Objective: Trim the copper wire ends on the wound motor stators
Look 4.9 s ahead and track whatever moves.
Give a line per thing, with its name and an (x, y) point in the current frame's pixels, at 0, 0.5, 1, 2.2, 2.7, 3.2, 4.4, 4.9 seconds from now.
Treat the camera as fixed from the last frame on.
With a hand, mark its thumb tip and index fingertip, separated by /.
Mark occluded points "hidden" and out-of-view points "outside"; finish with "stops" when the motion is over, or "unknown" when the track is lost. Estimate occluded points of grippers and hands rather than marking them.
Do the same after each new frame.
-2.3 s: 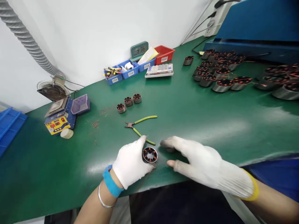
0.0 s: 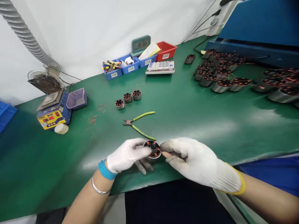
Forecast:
copper-wound motor stator: (152, 149) (156, 153) (161, 165) (155, 177) (152, 158) (154, 150) (155, 157) (157, 151)
left hand: (158, 151)/(154, 144) (158, 168)/(156, 144) (147, 149)/(149, 149) unknown
right hand: (166, 152)/(163, 156) (172, 160)/(176, 166) (172, 164)/(176, 167) (172, 167)/(171, 171) unknown

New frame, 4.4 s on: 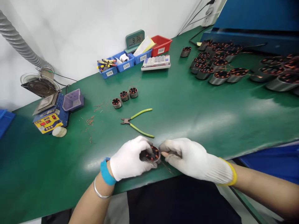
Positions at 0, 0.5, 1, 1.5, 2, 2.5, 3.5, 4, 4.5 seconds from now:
copper-wound motor stator: (153, 155) (154, 148) (153, 159) (160, 166) (153, 157) (148, 154) (152, 152) (150, 154) (137, 151)
left hand: (155, 164)/(151, 154) (160, 169)/(156, 147) unknown
right hand: (165, 153)/(165, 158) (167, 155)/(168, 159) (168, 158)/(171, 165) (172, 158)/(173, 164) (167, 152)/(165, 152) (166, 144)/(161, 151) (158, 131)/(168, 140) (167, 119)/(162, 124) (152, 117)/(152, 117)

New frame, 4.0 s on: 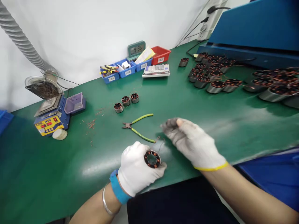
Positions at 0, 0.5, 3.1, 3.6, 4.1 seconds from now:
copper-wound motor stator: (152, 159) (139, 156) (139, 147) stops
green-handled cutting pliers: (135, 126) (135, 126) hidden hidden (166, 151)
left hand: (158, 160)/(151, 156) (143, 160)/(140, 154) (142, 149)/(140, 139) (142, 149)/(141, 139) (142, 149)/(141, 142)
right hand: (169, 125)/(164, 130) (154, 123)/(154, 122) unknown

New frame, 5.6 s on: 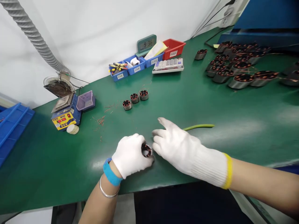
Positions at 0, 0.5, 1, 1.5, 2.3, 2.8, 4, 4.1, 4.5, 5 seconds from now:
copper-wound motor stator: (146, 151) (147, 149) (144, 145) (145, 143) (140, 154) (207, 99) (210, 93) stops
green-handled cutting pliers: (180, 134) (180, 134) (200, 129) (177, 155) (177, 145) stops
left hand: (148, 153)/(143, 150) (149, 153)/(150, 153) (148, 143)/(149, 149) (148, 141)/(150, 146) (126, 122)/(124, 122) (133, 123)/(128, 122) (144, 133)/(138, 127) (146, 134)/(140, 128) (146, 137)/(142, 130) (148, 137)/(143, 130)
right hand: (162, 147)/(160, 152) (206, 149)/(193, 122) (200, 133)/(189, 119) (185, 169)/(166, 155) (154, 166)/(146, 150) (198, 102)/(201, 99) (251, 93)/(257, 87) (255, 89)/(264, 81) (246, 85)/(252, 79) (247, 99)/(248, 90)

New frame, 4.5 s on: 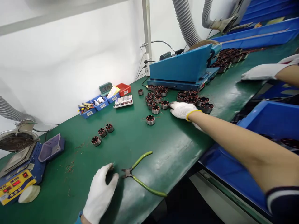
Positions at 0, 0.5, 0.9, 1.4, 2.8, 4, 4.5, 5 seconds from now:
green-handled cutting pliers: (136, 174) (136, 174) (136, 174) (136, 174) (119, 177) (124, 201) stops
copper-wound motor stator: (96, 141) (96, 141) (96, 141) (96, 141) (96, 141) (121, 167) (120, 169) (119, 170)
left hand: (115, 172)/(113, 165) (116, 171)/(113, 163) (117, 174)/(115, 166) (129, 182)/(129, 170) (120, 192)/(123, 192) (124, 177)/(121, 156) (125, 171)/(108, 151) (120, 176)/(108, 150)
right hand: (168, 111)/(169, 107) (170, 121)/(169, 114) (160, 106)/(162, 100) (158, 133)/(155, 125) unknown

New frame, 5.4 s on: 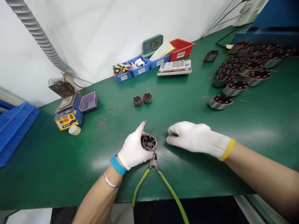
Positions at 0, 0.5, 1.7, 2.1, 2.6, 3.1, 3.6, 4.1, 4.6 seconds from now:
copper-wound motor stator: (149, 143) (149, 143) (163, 156) (155, 147) (151, 145) (149, 141) (154, 145) (154, 146) (151, 143)
right hand: (168, 137)/(174, 140) (164, 144)/(157, 138) (169, 146)/(167, 148) (166, 139)/(166, 143) (162, 142)/(161, 145) (160, 131)/(154, 122) (151, 127)/(147, 121) (151, 131)/(147, 127) (169, 143)/(157, 135)

